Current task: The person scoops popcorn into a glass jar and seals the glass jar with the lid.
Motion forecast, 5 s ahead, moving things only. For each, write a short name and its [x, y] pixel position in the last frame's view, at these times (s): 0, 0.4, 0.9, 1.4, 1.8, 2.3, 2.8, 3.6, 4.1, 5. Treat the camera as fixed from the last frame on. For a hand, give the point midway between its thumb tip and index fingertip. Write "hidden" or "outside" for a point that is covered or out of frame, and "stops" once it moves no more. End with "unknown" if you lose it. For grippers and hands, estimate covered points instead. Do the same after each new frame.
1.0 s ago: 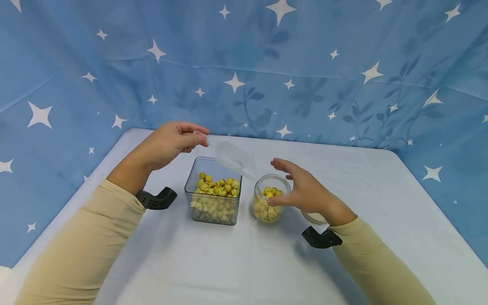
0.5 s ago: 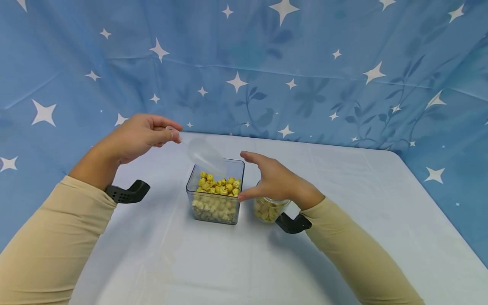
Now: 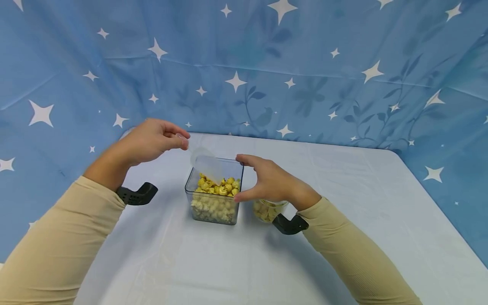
translucent plastic scoop: [205, 164] [207, 168] [211, 176] [216, 177] [218, 177] [218, 178] [213, 179] [211, 177] [212, 175] [209, 169]
left hand: [193, 140] [202, 146] [210, 158] [211, 166] [213, 167] [211, 168] [205, 161] [203, 159] [199, 155] [189, 148]

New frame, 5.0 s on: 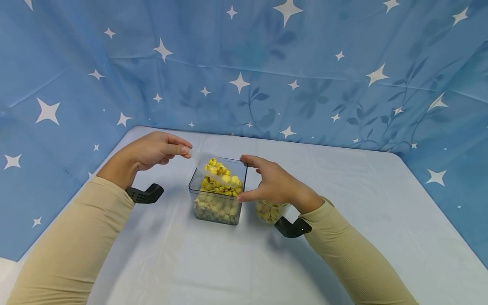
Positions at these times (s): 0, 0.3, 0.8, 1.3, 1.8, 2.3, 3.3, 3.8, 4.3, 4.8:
translucent plastic scoop: [213, 169] [212, 169] [214, 174] [210, 165] [228, 159] [248, 165] [247, 161] [217, 158] [214, 168] [216, 177]
left hand: [193, 148] [194, 147] [199, 151] [191, 145] [206, 139] [228, 143] [227, 140] [197, 137] [196, 150] [201, 157]

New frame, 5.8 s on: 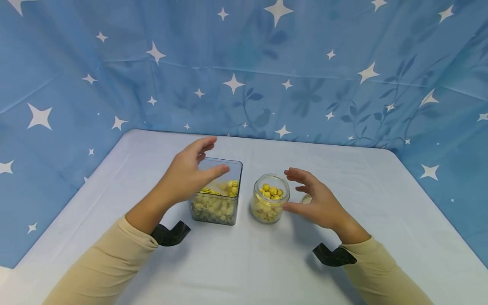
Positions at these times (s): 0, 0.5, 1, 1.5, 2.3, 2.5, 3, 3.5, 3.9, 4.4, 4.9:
round beige jar lid: [313, 204] [313, 204] [313, 204] [317, 206] [309, 192] [311, 189] [292, 184] [284, 186] stops
left hand: [226, 153] [279, 179] [278, 185] [277, 188] [275, 190] [276, 190] [283, 192] [283, 192] [285, 192] [283, 185] [291, 184]
right hand: [288, 187] [304, 192] [314, 196] [317, 204] [310, 191] [308, 186] [288, 180] [278, 184] [276, 184] [296, 184] [285, 192]

